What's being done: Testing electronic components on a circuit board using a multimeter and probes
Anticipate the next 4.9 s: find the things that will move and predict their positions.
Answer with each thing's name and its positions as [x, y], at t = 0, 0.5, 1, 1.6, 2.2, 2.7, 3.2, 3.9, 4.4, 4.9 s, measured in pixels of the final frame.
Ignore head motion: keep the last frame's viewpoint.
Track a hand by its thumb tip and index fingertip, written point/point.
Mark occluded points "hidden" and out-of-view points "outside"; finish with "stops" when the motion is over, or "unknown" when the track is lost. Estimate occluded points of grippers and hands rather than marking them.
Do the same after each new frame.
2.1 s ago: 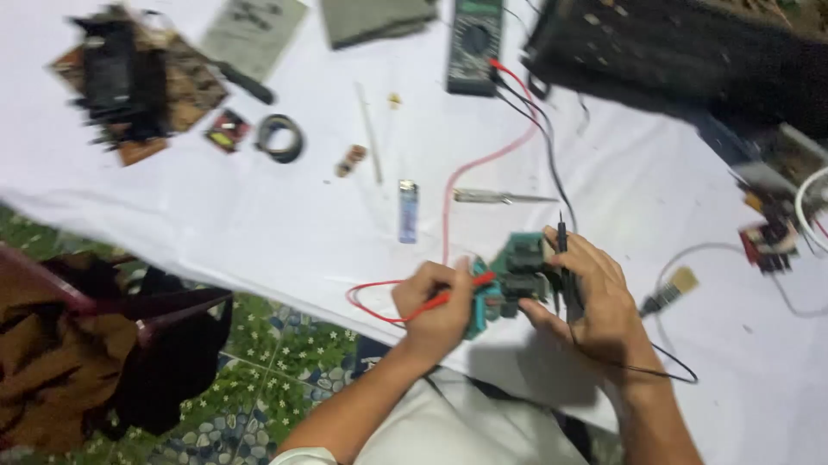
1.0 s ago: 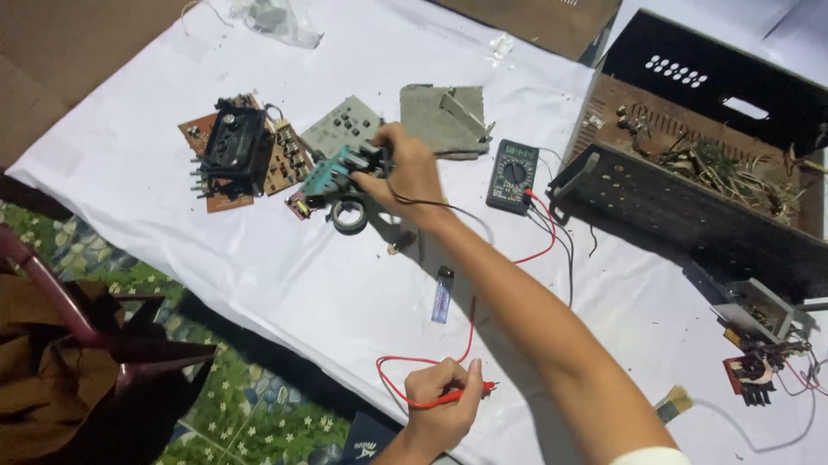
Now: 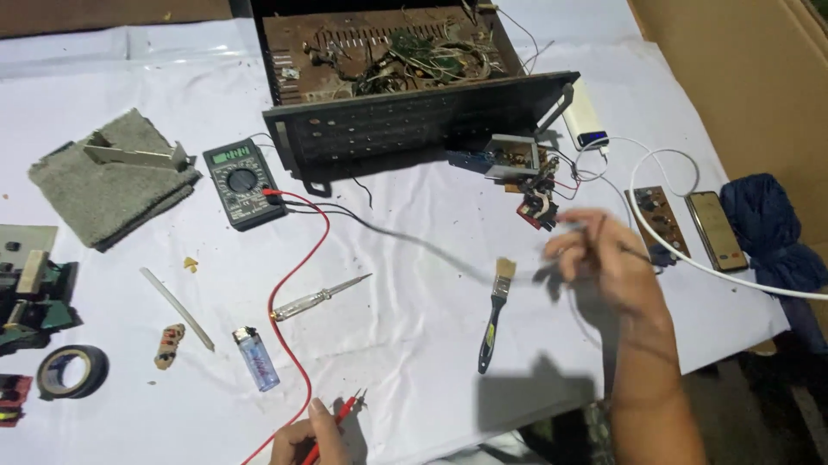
red circuit boards joined by ribbon cable: [538, 200] [542, 191] [453, 277] [393, 382] [393, 382] [391, 386] [361, 362] stops
red multimeter probe: [331, 426] [330, 424] [325, 433] [334, 416] [346, 409] [336, 417] [343, 416] [375, 405] [374, 415] [384, 393]
black multimeter probe: [598, 239] [553, 206] [500, 272] [445, 316] [440, 349] [424, 332] [420, 342] [420, 345] stops
left hand: [314, 396]/[331, 432] [314, 391]/[329, 425] [313, 399]/[322, 425] [337, 392]/[337, 419] [352, 376]/[355, 401] [332, 387]/[341, 414] [345, 385]/[350, 410] [376, 371]/[382, 401] [373, 390]/[380, 421] [374, 389]/[386, 430]
right hand: [597, 219]/[557, 221] [520, 206]/[549, 200] [448, 307]/[484, 291] [456, 346]/[436, 315] [428, 351]/[409, 342] [402, 353]/[405, 336] [394, 374]/[409, 345] [403, 366]/[405, 352] [403, 362]/[398, 356] [402, 368]/[396, 357]

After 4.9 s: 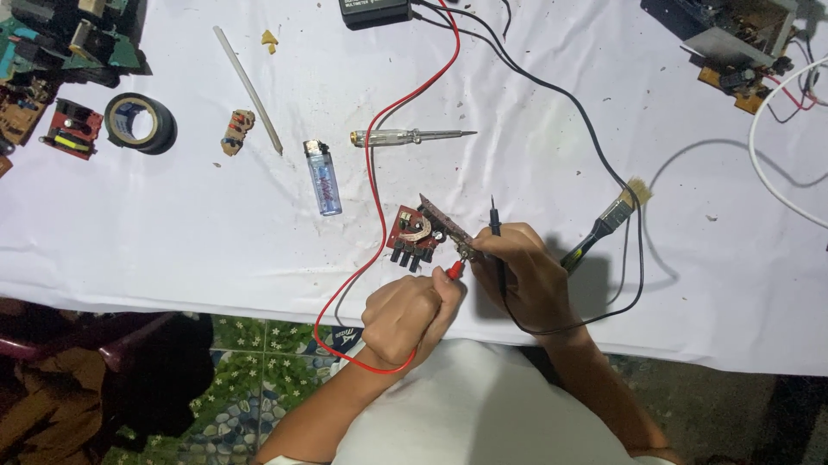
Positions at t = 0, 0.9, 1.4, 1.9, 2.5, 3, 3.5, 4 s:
red circuit boards joined by ribbon cable: [428, 234] [428, 230] [428, 230] [428, 230] [428, 230] [426, 226] [427, 224] [418, 213]
red multimeter probe: [448, 278] [444, 274] [443, 274] [445, 268] [446, 266] [442, 261] [432, 277] [434, 257]
black multimeter probe: [497, 245] [496, 316] [496, 315] [493, 305] [484, 304] [472, 291] [482, 290] [518, 243]
left hand: [438, 270]/[438, 314] [435, 253]/[425, 307] [438, 251]/[426, 306] [439, 247]/[421, 303] [440, 252]/[439, 294] [438, 246]/[435, 288] [445, 245]/[436, 284] [471, 217]/[441, 258]
right hand: [472, 258]/[472, 246] [486, 315]/[483, 308] [480, 310]/[478, 298] [481, 306]/[476, 289] [471, 301]/[464, 290] [455, 288]/[453, 274] [470, 287]/[464, 277] [507, 237]/[497, 242]

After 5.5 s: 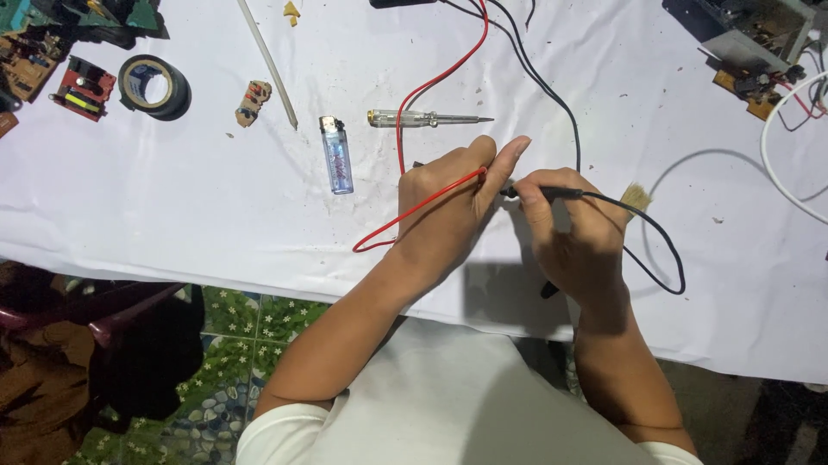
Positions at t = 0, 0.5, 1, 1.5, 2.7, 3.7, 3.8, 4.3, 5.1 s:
red circuit boards joined by ribbon cable: hidden hidden [478, 190] [478, 190] [437, 195] [427, 195] stops
red multimeter probe: [476, 176] [478, 184] [428, 181] [406, 177] [382, 178] [376, 170] stops
black multimeter probe: [541, 192] [531, 195] [529, 193] [527, 193] [519, 176] [488, 161] stops
left hand: [522, 148]/[481, 191] [522, 151]/[484, 194] [466, 138]/[447, 189] [417, 140]/[421, 179] [387, 135]/[401, 176] [378, 130]/[396, 167] stops
right hand: [530, 181]/[519, 195] [512, 186]/[508, 198] [513, 185]/[507, 187] [514, 186]/[509, 183] [511, 168]/[499, 171] [476, 154]/[464, 161] stops

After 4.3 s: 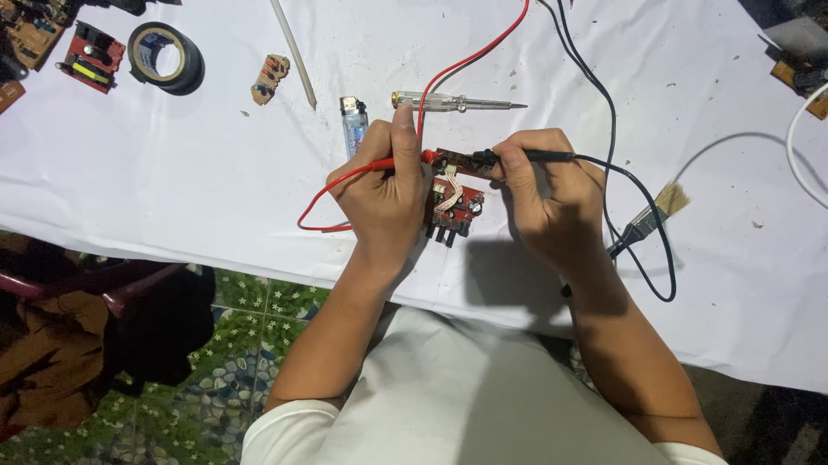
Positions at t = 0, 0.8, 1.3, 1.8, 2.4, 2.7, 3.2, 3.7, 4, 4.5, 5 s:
red circuit boards joined by ribbon cable: [457, 190] [457, 190] [456, 189] [456, 189] [455, 187] [456, 188] [468, 188] [483, 191] [491, 189] stops
red multimeter probe: [401, 161] [400, 163] [400, 162] [401, 162] [401, 161] [402, 162] [414, 175] [448, 179] [456, 184] stops
black multimeter probe: [525, 156] [525, 157] [525, 156] [518, 158] [518, 156] [519, 158] [550, 152] [552, 164] [564, 167] stops
left hand: [406, 118]/[422, 158] [408, 119]/[422, 155] [406, 119]/[422, 151] [406, 120]/[424, 151] [408, 120]/[423, 152] [408, 120]/[425, 151] [421, 132]/[435, 173] [458, 144]/[468, 178] [474, 147]/[473, 188] [470, 148]/[469, 181] [467, 149]/[465, 185]
right hand: [511, 147]/[498, 156] [512, 146]/[499, 158] [510, 145]/[498, 157] [502, 147]/[489, 158] [504, 146]/[491, 155] [506, 145]/[494, 158] [542, 142]/[523, 150] [540, 154]/[523, 168] [559, 156]/[539, 170] [551, 162]/[540, 171] [553, 169]/[548, 172]

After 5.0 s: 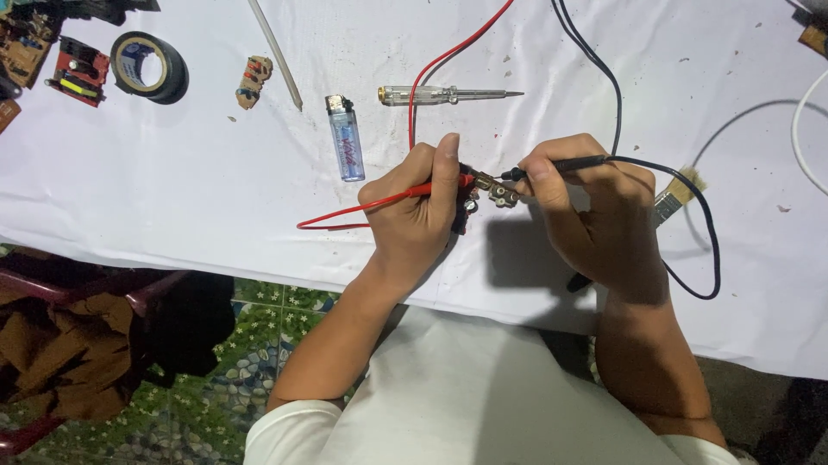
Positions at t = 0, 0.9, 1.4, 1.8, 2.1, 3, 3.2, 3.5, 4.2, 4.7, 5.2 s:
red circuit boards joined by ribbon cable: [477, 194] [459, 190] [449, 192] [479, 196] [487, 213] [474, 222] [476, 221] [477, 217] [486, 206] [497, 208] [497, 208]
red multimeter probe: [440, 186] [375, 195] [340, 214] [331, 217] [342, 223] [369, 248] [363, 249] [363, 247] [381, 242] [393, 240] [431, 216]
black multimeter probe: [554, 167] [573, 160] [507, 186] [511, 246] [520, 265] [535, 243] [502, 271] [490, 274] [506, 265] [577, 232] [588, 217]
left hand: [452, 147]/[454, 184] [373, 149]/[388, 210] [318, 175]/[351, 216] [304, 176]/[350, 214] [328, 179]/[371, 219] [373, 207]/[402, 250] [364, 211]/[393, 250] [363, 216]/[392, 248] [386, 213]/[406, 247] [400, 202]/[427, 238] [447, 182]/[458, 210]
right hand: [545, 164]/[540, 168] [551, 158]/[539, 146] [487, 193]/[485, 191] [503, 265]/[495, 256] [483, 287]/[502, 274] [516, 252]/[511, 236] [477, 281]/[476, 271] [472, 285]/[469, 278] [484, 272]/[485, 260] [576, 226]/[551, 213] [579, 216]/[566, 207]

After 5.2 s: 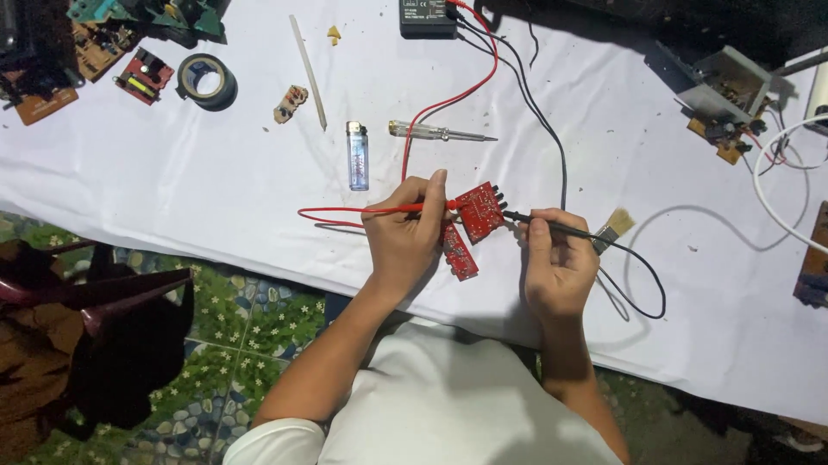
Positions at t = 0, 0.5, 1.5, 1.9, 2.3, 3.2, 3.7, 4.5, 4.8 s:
red multimeter probe: [427, 207] [445, 203] [461, 194] [462, 195] [464, 199] [462, 197] [463, 200] stops
left hand: [443, 177]/[448, 206] [465, 173]/[469, 203] [474, 166]/[480, 188] [474, 169]/[479, 192] [476, 172]/[480, 197] [469, 173]/[473, 196] [473, 174]/[478, 197] [478, 180]/[482, 201] [474, 181]/[478, 202]

